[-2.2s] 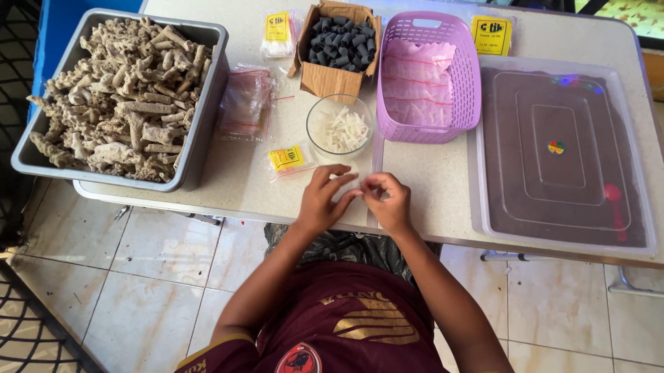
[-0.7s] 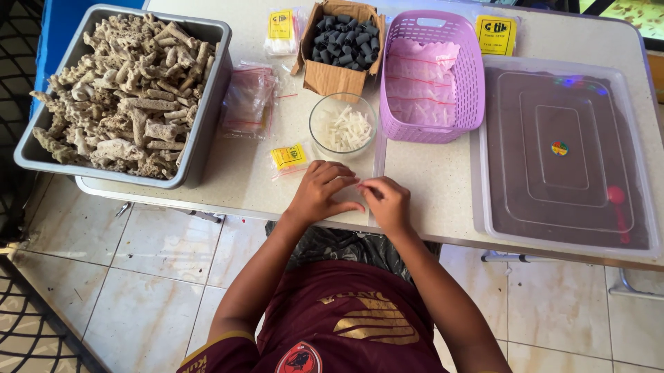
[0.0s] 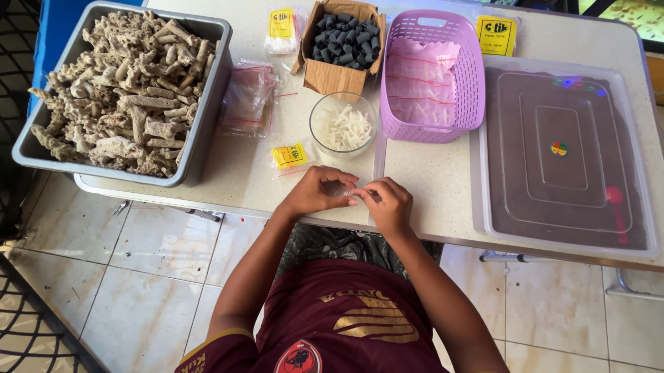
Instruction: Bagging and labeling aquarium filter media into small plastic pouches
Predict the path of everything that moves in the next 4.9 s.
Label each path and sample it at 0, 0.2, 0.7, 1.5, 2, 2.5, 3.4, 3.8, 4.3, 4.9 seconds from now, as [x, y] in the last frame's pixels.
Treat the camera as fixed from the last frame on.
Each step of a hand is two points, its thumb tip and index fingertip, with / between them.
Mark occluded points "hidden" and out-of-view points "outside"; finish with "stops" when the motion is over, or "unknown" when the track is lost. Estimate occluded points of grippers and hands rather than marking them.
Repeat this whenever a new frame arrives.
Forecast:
small clear zip pouch: [343, 191] [339, 186] stops
small white filter media sticks: hidden hidden hidden hidden hidden [365, 168] [353, 174] [343, 178] stops
left hand: [355, 205]/[357, 185] [355, 201]/[354, 180] [355, 193]/[352, 169] stops
right hand: [354, 187]/[366, 190] [365, 179]/[372, 180] [366, 136]/[370, 133] [360, 133]/[362, 129] [348, 136]/[352, 140] [362, 166]/[371, 156] [353, 173]/[354, 162] [351, 173]/[354, 168] [353, 172]/[348, 177] [353, 174]/[346, 183]

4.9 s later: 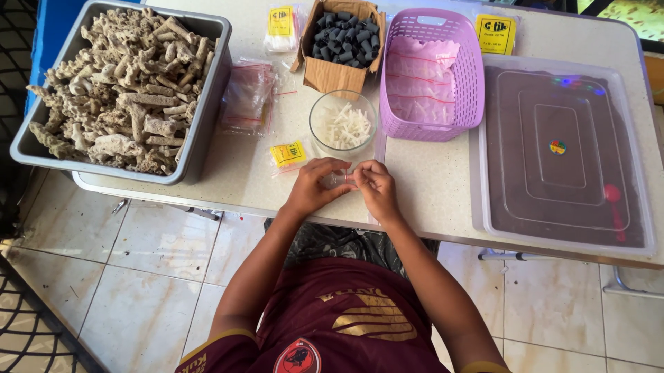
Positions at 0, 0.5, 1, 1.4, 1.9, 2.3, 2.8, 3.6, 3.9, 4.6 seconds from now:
left hand: [353, 187]/[349, 168] [354, 191]/[352, 162] [349, 183]/[347, 155] [351, 184]/[348, 159] [350, 176]/[350, 169] [346, 173]/[346, 167] [347, 174]/[347, 167] [349, 178]/[350, 171] [351, 181]/[352, 172] [346, 170]/[347, 159]
right hand: [353, 172]/[346, 181] [348, 176]/[349, 176] [350, 176]/[355, 161] [352, 173]/[352, 168] [350, 173]/[350, 168] [349, 177]/[350, 170] [349, 178]/[349, 171] [349, 174]/[351, 169] [354, 172]/[354, 171] [354, 172]/[355, 165]

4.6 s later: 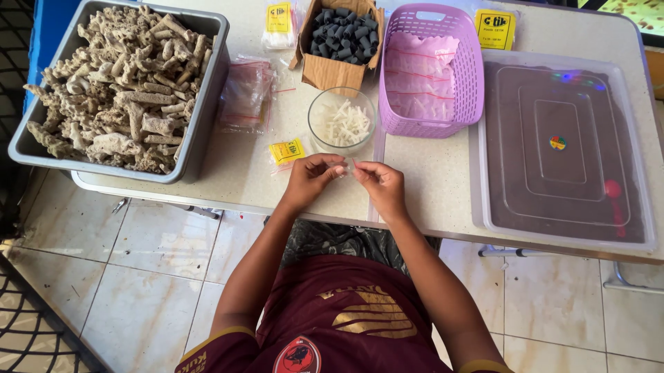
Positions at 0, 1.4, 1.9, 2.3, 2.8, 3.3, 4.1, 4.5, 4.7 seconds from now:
small clear zip pouch: [348, 167] [441, 98] [416, 114] [412, 111] hidden hidden hidden hidden hidden
small clear zip pouch: hidden hidden hidden hidden hidden hidden [310, 162] [355, 183] [360, 186]
left hand: [346, 168]/[347, 158] [353, 172]/[353, 161] [352, 167]/[352, 160] [353, 169]/[353, 161] [345, 179]/[343, 172] [297, 173]/[301, 165] [306, 172]/[308, 169] [351, 178]/[346, 159] [360, 184]/[353, 163]
right hand: [355, 170]/[355, 163] [459, 90]/[450, 84] [423, 108]/[412, 109] [426, 100]/[416, 95] [379, 154]/[378, 149] [378, 170]/[376, 170] [374, 174]/[372, 175] [360, 190]/[366, 181] [358, 192]/[365, 184]

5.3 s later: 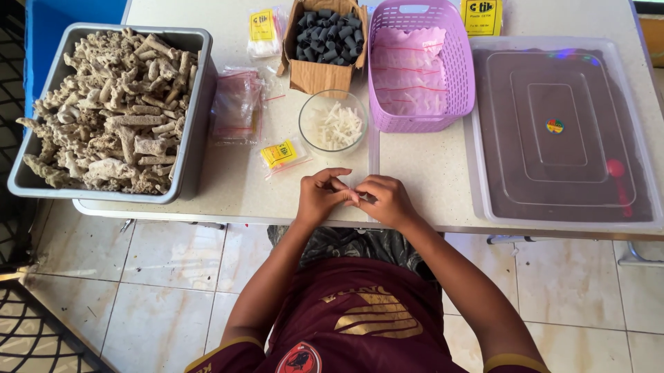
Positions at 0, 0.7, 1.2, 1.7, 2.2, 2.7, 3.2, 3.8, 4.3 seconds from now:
small clear zip pouch: [357, 194] [356, 183] [355, 179] [357, 182] [356, 186] [357, 187] [360, 185] [353, 183] [355, 182]
left hand: [360, 198]/[352, 173] [359, 188]/[350, 183] [353, 183]/[352, 183] [356, 183]/[355, 183] [353, 185]/[350, 188] [354, 186]/[348, 190] [365, 192]/[357, 166] [359, 189]/[350, 168] [359, 189]/[352, 169]
right hand: [348, 197]/[355, 195] [360, 184]/[358, 179] [361, 184]/[357, 176] [361, 182]/[356, 182] [361, 182]/[358, 185] [364, 181]/[363, 184] [366, 183]/[360, 185] [363, 185]/[357, 182] [362, 180]/[359, 178]

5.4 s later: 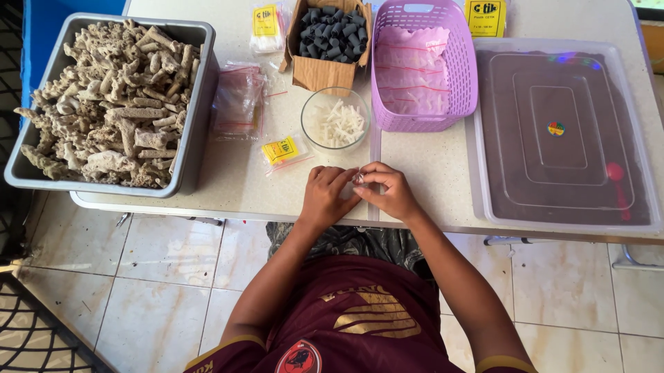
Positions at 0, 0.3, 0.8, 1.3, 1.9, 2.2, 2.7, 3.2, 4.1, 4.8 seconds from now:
small clear zip pouch: [356, 179] [357, 178] [355, 176] [355, 175] [356, 182] [352, 185] [343, 178] [340, 179] [344, 179] [346, 183]
left hand: [360, 189]/[357, 171] [362, 191]/[356, 168] [351, 178]/[344, 159] [346, 175]/[343, 163] [366, 194]/[358, 166] [363, 191]/[359, 170] [352, 186]/[344, 165] [353, 188]/[343, 167] [355, 190]/[345, 168] [357, 191]/[348, 170]
right hand: [355, 189]/[355, 184] [359, 182]/[359, 183] [365, 172]/[362, 174] [365, 172]/[362, 173] [361, 177]/[359, 182] [359, 179]/[358, 188] [363, 156]/[362, 153] [355, 115]/[356, 118] [362, 169]/[361, 169] [358, 174]/[356, 176]

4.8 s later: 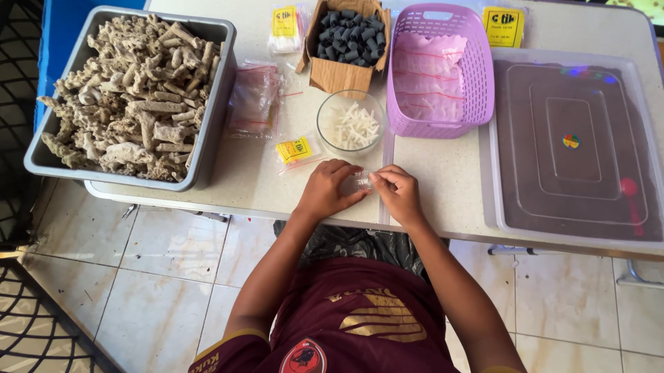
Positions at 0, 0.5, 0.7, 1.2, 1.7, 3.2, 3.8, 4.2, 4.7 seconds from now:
right hand: [371, 175]/[368, 177] [369, 177]/[370, 182] [362, 186]/[369, 170] [368, 183]/[366, 177] [364, 185]/[366, 175] [366, 181]/[365, 178] [358, 186]/[361, 174] [356, 184]/[358, 179] [363, 178]/[362, 176]

